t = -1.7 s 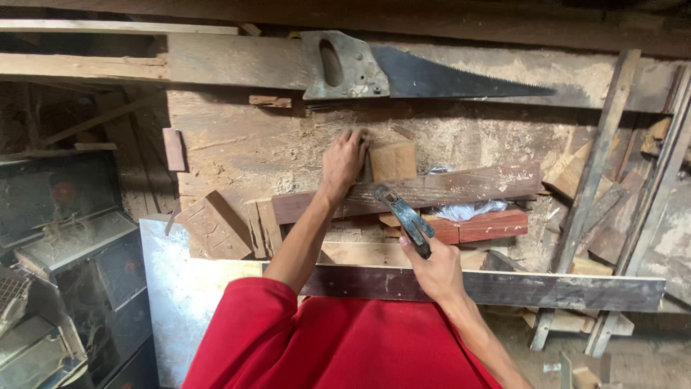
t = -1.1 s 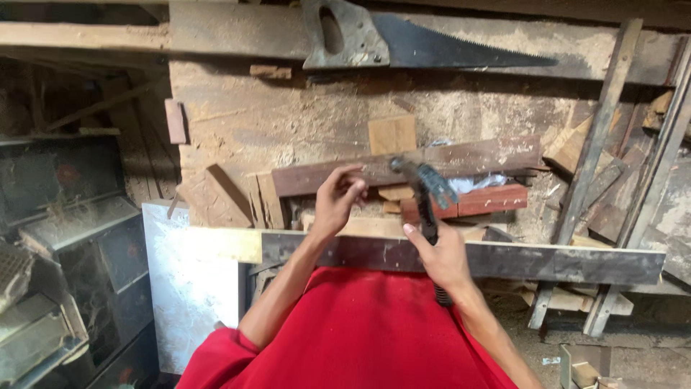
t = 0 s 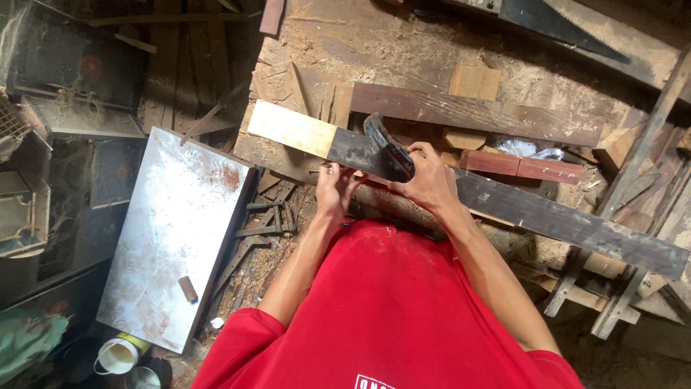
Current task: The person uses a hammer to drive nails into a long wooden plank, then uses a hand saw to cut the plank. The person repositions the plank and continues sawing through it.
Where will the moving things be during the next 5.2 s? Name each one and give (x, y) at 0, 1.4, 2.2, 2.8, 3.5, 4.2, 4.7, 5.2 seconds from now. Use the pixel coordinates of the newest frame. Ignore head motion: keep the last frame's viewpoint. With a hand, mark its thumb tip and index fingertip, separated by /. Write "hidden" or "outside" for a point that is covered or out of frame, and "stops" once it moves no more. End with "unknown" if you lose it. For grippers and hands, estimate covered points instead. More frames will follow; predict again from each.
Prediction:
claw hammer with black handle: (401, 164) (446, 172) (437, 169) (441, 177) (415, 190) (411, 197) (424, 187) (418, 189)
long dark plank with pale end: (453, 186) (486, 202) (491, 192) stops
left hand: (336, 166)/(339, 159) (377, 170)/(376, 163) (381, 163)/(380, 156) (380, 166)/(380, 159) (378, 163)/(379, 154) (375, 162)/(377, 157) (381, 160)/(381, 155) (383, 186)/(386, 141)
right hand: (391, 187)/(406, 161) (432, 185)/(441, 178) (430, 198)/(446, 174) (430, 190)/(442, 189) (415, 204)/(420, 215) (412, 203)/(411, 205) (422, 196)/(424, 211) (420, 201)/(425, 219)

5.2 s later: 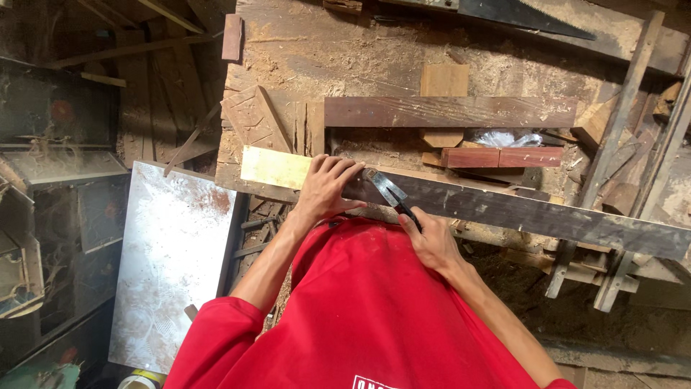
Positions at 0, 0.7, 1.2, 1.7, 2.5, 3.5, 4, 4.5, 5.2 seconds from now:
long dark plank with pale end: (466, 203) (464, 195) (462, 195) (464, 196) (467, 194) (467, 190) (466, 185) (466, 189) (464, 192)
left hand: (364, 206)/(360, 162) (358, 183)/(356, 178) (355, 182)/(357, 176) (355, 183)/(355, 176) (359, 204)/(358, 174) (357, 203)/(358, 157) (358, 203)/(358, 160) (348, 205)/(354, 161) (348, 205)/(353, 163)
right hand: (402, 219)/(410, 233) (397, 214)/(397, 214) (398, 222)/(395, 217) (395, 219)/(395, 210) (402, 232)/(406, 223) (401, 226)/(406, 219) stops

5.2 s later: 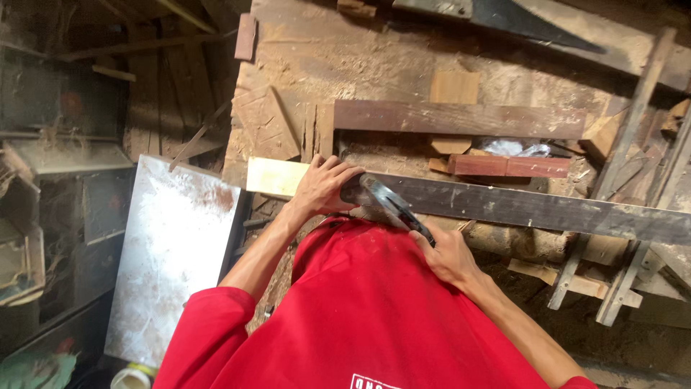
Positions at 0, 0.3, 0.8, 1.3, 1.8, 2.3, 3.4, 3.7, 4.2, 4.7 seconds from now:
claw hammer with black handle: (406, 217) (404, 221) (412, 226) (405, 215) (411, 236) (400, 226) (395, 231) (404, 229) (450, 222) (466, 239)
left hand: (354, 209)/(361, 168) (351, 211)/(364, 169) (352, 211)/(361, 168) (353, 209)/(363, 167) (351, 210)/(362, 168) (351, 213)/(362, 168) (353, 212)/(361, 154) (355, 217)/(365, 171) (353, 208)/(367, 171) (365, 212)/(381, 157)
right hand: (415, 235)/(412, 223) (413, 238)/(418, 233) (411, 238)/(412, 229) (415, 236)/(415, 226) (404, 240)/(412, 239) (407, 240)/(412, 237) (398, 247)/(411, 250) (407, 248)/(415, 251) (446, 239)/(449, 240) (464, 255)/(459, 263)

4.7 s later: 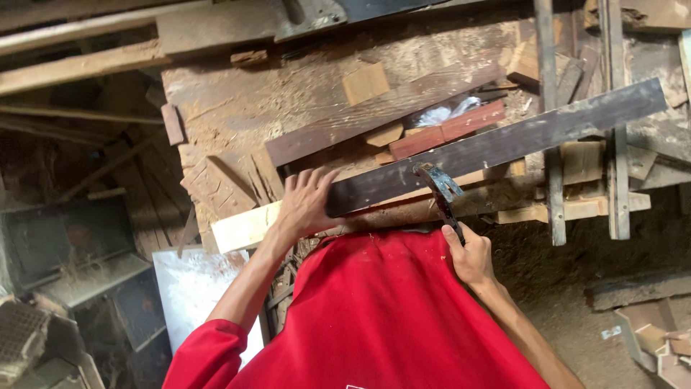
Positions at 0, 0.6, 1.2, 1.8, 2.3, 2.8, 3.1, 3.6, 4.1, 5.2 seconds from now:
claw hammer with black handle: (445, 210) (464, 238) (482, 238) (495, 231) (459, 214) (375, 205) (356, 208) (343, 204) (351, 203) (521, 200)
long dark plank with pale end: (443, 163) (417, 170) (431, 173) (419, 179) (439, 184) (427, 191) (408, 184) (398, 178) (406, 177) (443, 149)
left hand: (341, 222)/(333, 168) (477, 196)/(497, 151) (479, 192)/(495, 149) (465, 198)/(476, 144) (391, 185)/(384, 145) (318, 210)/(303, 163) (314, 213)/(300, 170) (315, 215)/(298, 173) (313, 213)/(300, 172) (487, 173)/(488, 116)
right hand: (446, 226)/(450, 235) (463, 248)/(457, 247) (481, 250)/(466, 250) (494, 239)/(484, 244) (458, 232)/(454, 245) (377, 218)/(388, 225) (362, 220)/(359, 209) (356, 217)/(357, 207) (359, 215)/(366, 220) (518, 217)/(493, 225)

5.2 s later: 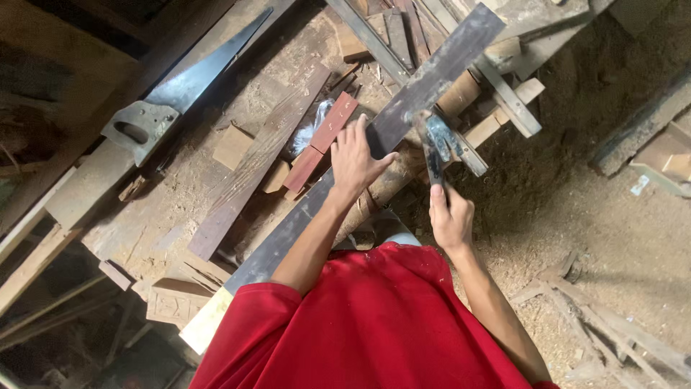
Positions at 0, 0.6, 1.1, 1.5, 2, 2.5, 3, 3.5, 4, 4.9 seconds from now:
claw hammer with black handle: (434, 169) (416, 165) (417, 160) (422, 153) (402, 154) (399, 98) (385, 85) (388, 77) (381, 74) (381, 74)
long dark plank with pale end: (340, 173) (334, 172) (339, 168) (346, 166) (344, 165) (340, 173) (351, 162) stops
small clear plastic bag of nails: (310, 129) (310, 129) (310, 129) (310, 129) (310, 129) (310, 129) (310, 129) (335, 123) (328, 128) (319, 127)
left hand: (397, 158)/(363, 113) (396, 158)/(376, 119) (397, 159)/(376, 113) (401, 162)/(383, 115) (356, 158)/(352, 148) (360, 159)/(352, 155) (337, 151)/(332, 144) (329, 143)/(327, 145) (325, 148)/(323, 147) (310, 132)/(307, 123)
right hand: (437, 188)/(427, 203) (421, 182)/(421, 206) (423, 178)/(422, 204) (426, 173)/(424, 197) (405, 169)/(417, 172) (409, 113)/(418, 105) (395, 97)/(404, 87) (408, 91)/(409, 74) (337, 133)/(338, 129) (334, 141)/(336, 139)

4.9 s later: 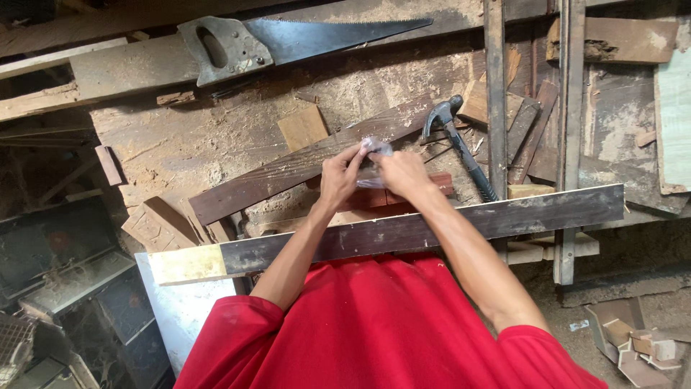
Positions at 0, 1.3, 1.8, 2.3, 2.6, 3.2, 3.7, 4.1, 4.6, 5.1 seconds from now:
claw hammer with black handle: (462, 150) (462, 150) (467, 144) (523, 135) (518, 207) (501, 287) (488, 290) (485, 286) (484, 305) (509, 296)
long dark plank with pale end: (390, 233) (390, 233) (390, 233) (390, 233) (390, 233) (388, 228) (386, 220) stops
small clear plastic bag of nails: (375, 155) (377, 155) (373, 171) stops
small metal nail: hidden (391, 157) hidden hidden hidden hidden hidden hidden (444, 220) (446, 211)
left hand: (363, 152)/(364, 140) (387, 159)/(395, 156) (381, 190)/(380, 184) (387, 190)/(397, 178) (394, 190)/(404, 179) (388, 187)/(396, 176) (395, 177)/(403, 165) (401, 182)/(407, 171) (432, 225)/(446, 213) (441, 212)/(446, 206)
right hand: (377, 166)/(378, 163) (394, 163)/(392, 162) (457, 134)/(460, 127) (497, 126)/(504, 117) (484, 181)/(488, 172) (475, 260)/(473, 253) (456, 273)/(466, 251) (455, 278)/(463, 257) (456, 287)/(459, 256) (470, 283)/(474, 294)

